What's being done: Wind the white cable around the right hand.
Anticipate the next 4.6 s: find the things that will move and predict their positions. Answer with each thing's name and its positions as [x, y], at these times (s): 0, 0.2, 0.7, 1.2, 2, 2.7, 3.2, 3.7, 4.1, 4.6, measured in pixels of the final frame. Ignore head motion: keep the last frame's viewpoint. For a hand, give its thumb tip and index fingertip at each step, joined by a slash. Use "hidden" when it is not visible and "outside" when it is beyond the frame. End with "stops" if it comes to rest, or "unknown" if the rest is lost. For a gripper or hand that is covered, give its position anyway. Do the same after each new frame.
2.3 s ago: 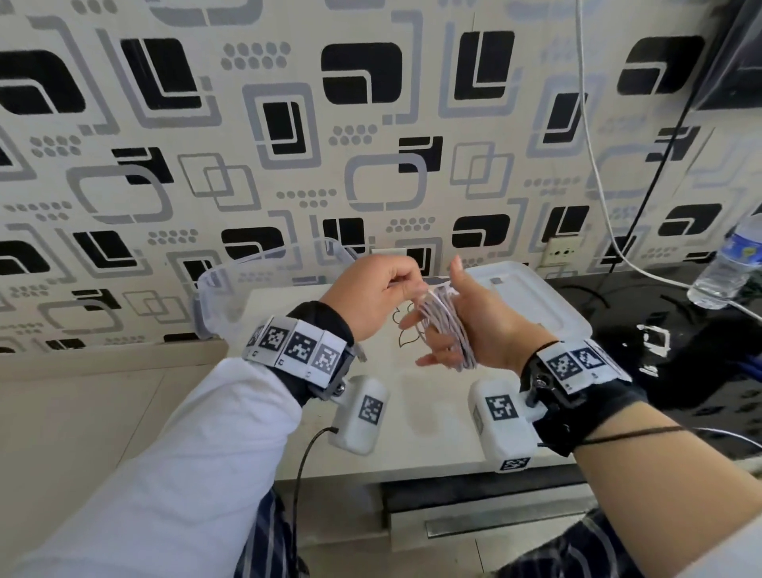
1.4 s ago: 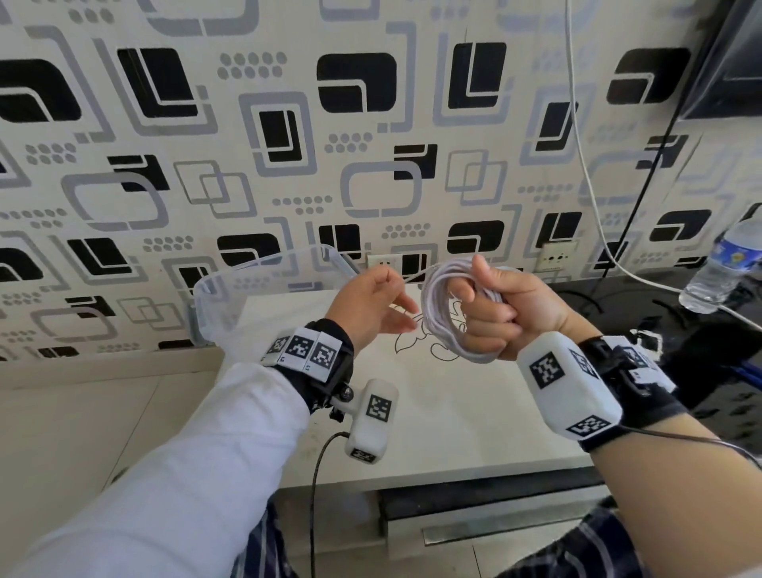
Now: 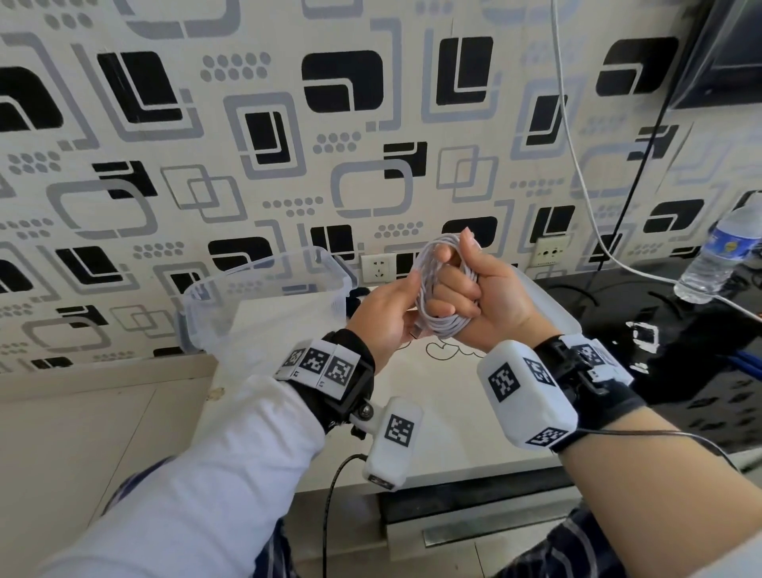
coiled white cable: [442, 286] [437, 289] [443, 281] [443, 286] [417, 298] [412, 307] [401, 318] [390, 313] [391, 309] [386, 307]
left hand: [412, 271]/[444, 284] [416, 273]/[443, 281] [421, 299]/[435, 294] [424, 318]/[442, 302] [401, 271]/[419, 285] [422, 291]/[431, 282] [445, 328]/[433, 304] [409, 332]/[416, 316] [409, 328]/[415, 313] [404, 313]/[404, 308]
right hand: [457, 231]/[437, 259] [447, 236]/[432, 263] [465, 229]/[451, 255] [461, 233]/[466, 270] [424, 251]/[433, 285] [418, 264]/[389, 294] [394, 291]/[374, 310] [439, 257]/[417, 302] [423, 294]/[410, 305] [421, 295]/[416, 311]

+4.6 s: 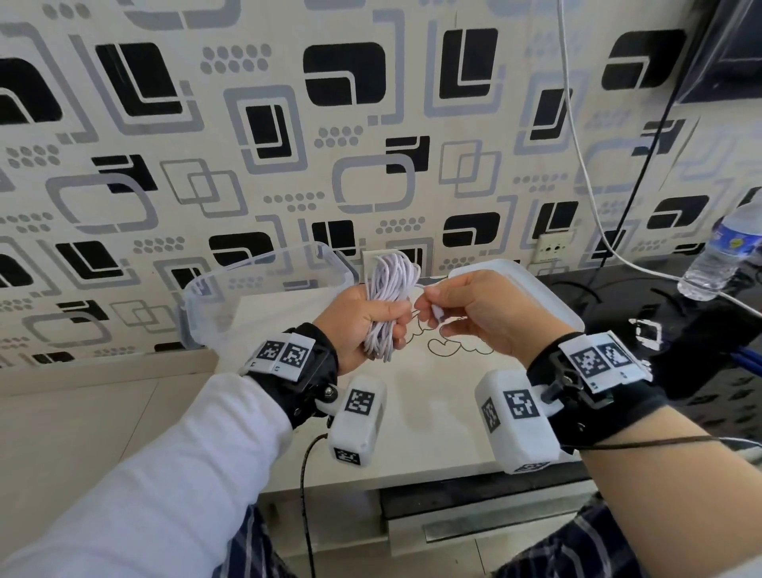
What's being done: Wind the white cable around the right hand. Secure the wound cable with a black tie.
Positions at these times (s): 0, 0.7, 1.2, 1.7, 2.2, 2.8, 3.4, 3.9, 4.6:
coiled white cable: [388, 303] [367, 290] [329, 280] [330, 279] [333, 277] [393, 296] [397, 295] [370, 290] [365, 273]
black hook-and-loop tie: [354, 294] [354, 294] [354, 294] [353, 283] [361, 321] [422, 305] [447, 290] [443, 317] [450, 317]
left hand: [407, 309]/[407, 304] [386, 293]/[398, 291] [351, 283]/[348, 278] [349, 282]/[346, 279] [351, 280]/[346, 276] [419, 309]/[420, 286] [422, 305]/[418, 292] [408, 292]/[395, 280] [391, 281]/[382, 271]
right hand: [424, 291]/[419, 307] [386, 311]/[389, 316] [390, 308]/[381, 302] [369, 324]/[342, 312] [381, 293]/[381, 292] [441, 295]/[426, 275] [462, 267]/[447, 250] [447, 283]/[439, 267] [426, 316]/[427, 321]

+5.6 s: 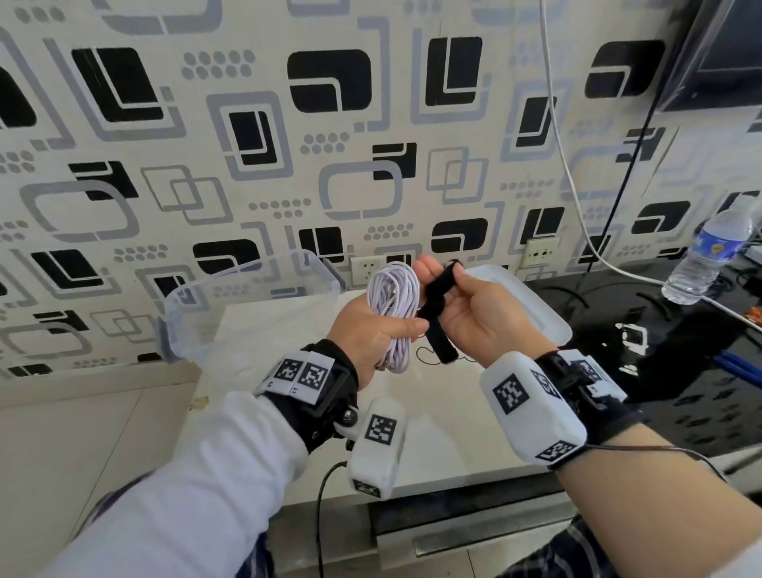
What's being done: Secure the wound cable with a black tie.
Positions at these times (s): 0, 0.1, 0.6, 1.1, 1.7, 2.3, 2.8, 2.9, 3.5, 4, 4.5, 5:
coiled white cable: [394, 312] [393, 312] [364, 293] [378, 301] [378, 298] [369, 302] [352, 290] [356, 291] [389, 306] [390, 308] [386, 312] [395, 316]
black hook-and-loop tie: [435, 305] [431, 305] [426, 292] [403, 347] [443, 360] [439, 343] [429, 345] [429, 347] [442, 359] [415, 368] [414, 322] [433, 367]
left hand: [425, 327]/[419, 302] [425, 326]/[418, 301] [387, 308]/[376, 294] [393, 321]/[381, 306] [400, 315]/[391, 285] [403, 312]/[392, 296] [384, 298]/[373, 284] [386, 300]/[376, 285] [410, 329]/[406, 291] [407, 337]/[409, 297] [405, 341]/[403, 316] [412, 342]/[416, 318]
right hand: [452, 267]/[423, 263] [450, 269]/[421, 263] [484, 274]/[467, 271] [438, 283]/[450, 286] [404, 316]/[412, 327] [415, 315]/[408, 323] [402, 327]/[393, 333] [394, 325]/[390, 330] [412, 325]/[407, 333] [404, 329]/[387, 319] [420, 324]/[401, 331] [417, 315]/[409, 327]

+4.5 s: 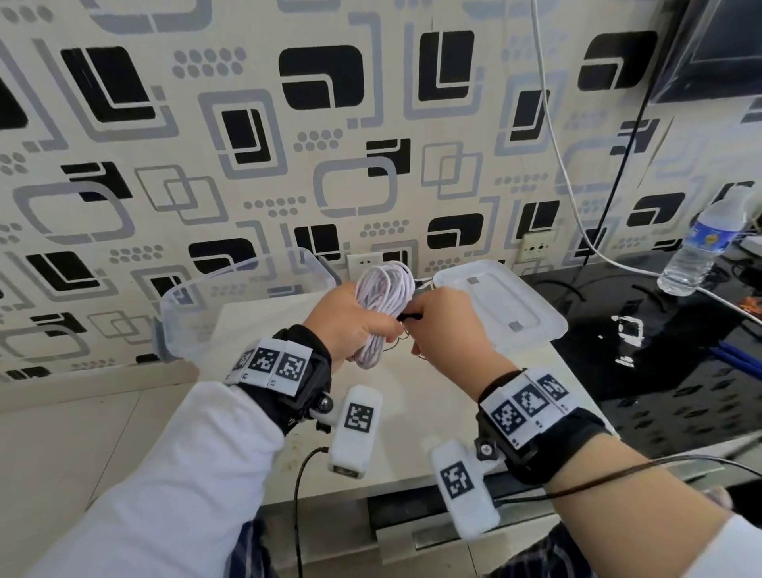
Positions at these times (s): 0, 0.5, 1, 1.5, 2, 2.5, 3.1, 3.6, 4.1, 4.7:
coiled white cable: [381, 307] [390, 312] [376, 301] [388, 303] [350, 282] [388, 308] [391, 303] [395, 297] [401, 302] [404, 305]
black hook-and-loop tie: [410, 317] [429, 362] [411, 350] [409, 367] [435, 338] [432, 350] [421, 353] [423, 351] [420, 355] [427, 363]
left hand: [400, 336]/[398, 311] [407, 337]/[411, 313] [400, 320]/[396, 304] [411, 325]/[412, 296] [378, 291]/[375, 264] [411, 341]/[413, 308] [397, 327]/[405, 304] [407, 324]/[394, 251] [387, 277]/[392, 249] [407, 324]/[411, 273]
right hand: [416, 319]/[396, 326] [413, 310]/[405, 323] [397, 315]/[390, 315] [401, 303]/[389, 306] [405, 294]/[401, 312] [403, 308]/[390, 317] [373, 299]/[376, 315] [388, 281]/[383, 298] [396, 278]/[381, 285] [402, 279]/[394, 298]

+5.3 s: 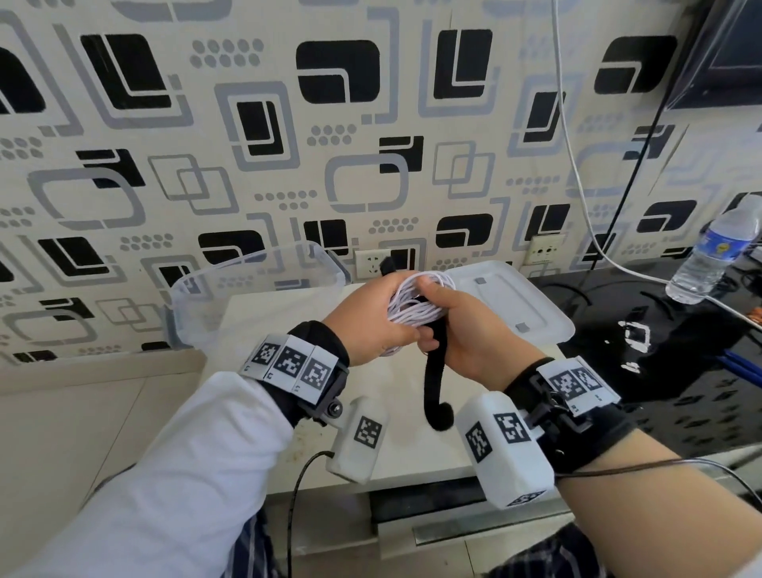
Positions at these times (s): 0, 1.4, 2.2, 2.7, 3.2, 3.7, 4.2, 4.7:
coiled white cable: [417, 303] [438, 349] [433, 348] [415, 322] [433, 301] [390, 278] [392, 280] [389, 293]
black hook-and-loop tie: [436, 355] [437, 332] [425, 334] [409, 321] [422, 300] [398, 306] [387, 289] [389, 324]
left hand: [428, 330]/[440, 282] [416, 360]/[430, 347] [414, 369]/[433, 347] [405, 345]/[416, 314] [423, 315]/[436, 274] [376, 293]/[393, 260] [383, 297]/[388, 263] [379, 304]/[389, 278]
right hand: [415, 281]/[405, 297] [441, 283]/[457, 298] [421, 295]/[429, 298] [412, 285]/[422, 304] [423, 324]/[433, 321] [411, 319]/[396, 327] [389, 318]/[393, 343] [400, 344]/[401, 374]

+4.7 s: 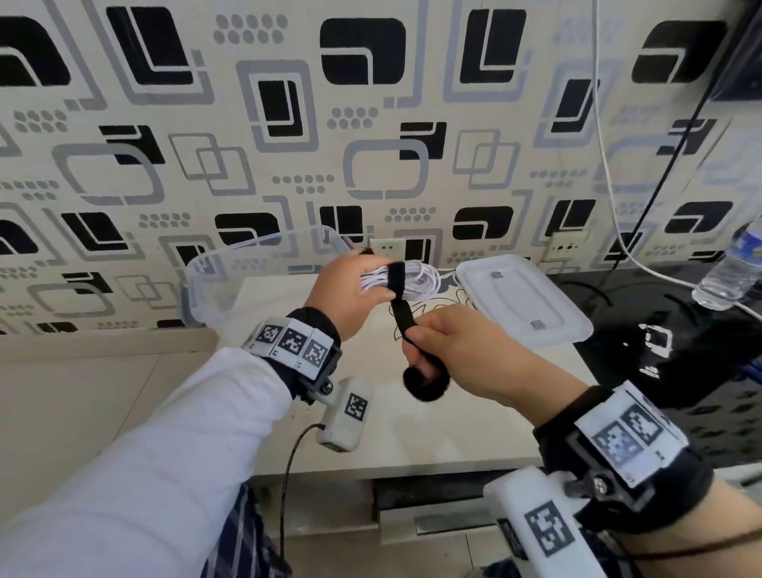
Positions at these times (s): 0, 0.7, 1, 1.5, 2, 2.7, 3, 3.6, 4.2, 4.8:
coiled white cable: [404, 281] [464, 355] [464, 334] [462, 337] [423, 279] [424, 275] [422, 272] [402, 254] [397, 249] [397, 259]
black hook-and-loop tie: [402, 312] [459, 338] [457, 325] [455, 331] [415, 279] [418, 277] [416, 272] [401, 257] [398, 254] [395, 268]
left hand: [393, 291]/[405, 265] [454, 354]/[468, 335] [458, 341]/[461, 316] [454, 338]/[470, 302] [414, 292]/[421, 254] [414, 290]/[421, 257] [410, 283]/[421, 255] [394, 263]/[405, 248] [388, 254]/[407, 243] [387, 271]/[392, 243]
right hand: [412, 333]/[412, 363] [462, 280]/[480, 297] [449, 282]/[472, 297] [449, 283]/[483, 295] [437, 278]/[407, 274] [416, 300]/[411, 285] [424, 296]/[432, 308] [413, 283]/[401, 299] [427, 261]/[407, 261] [400, 304]/[397, 334]

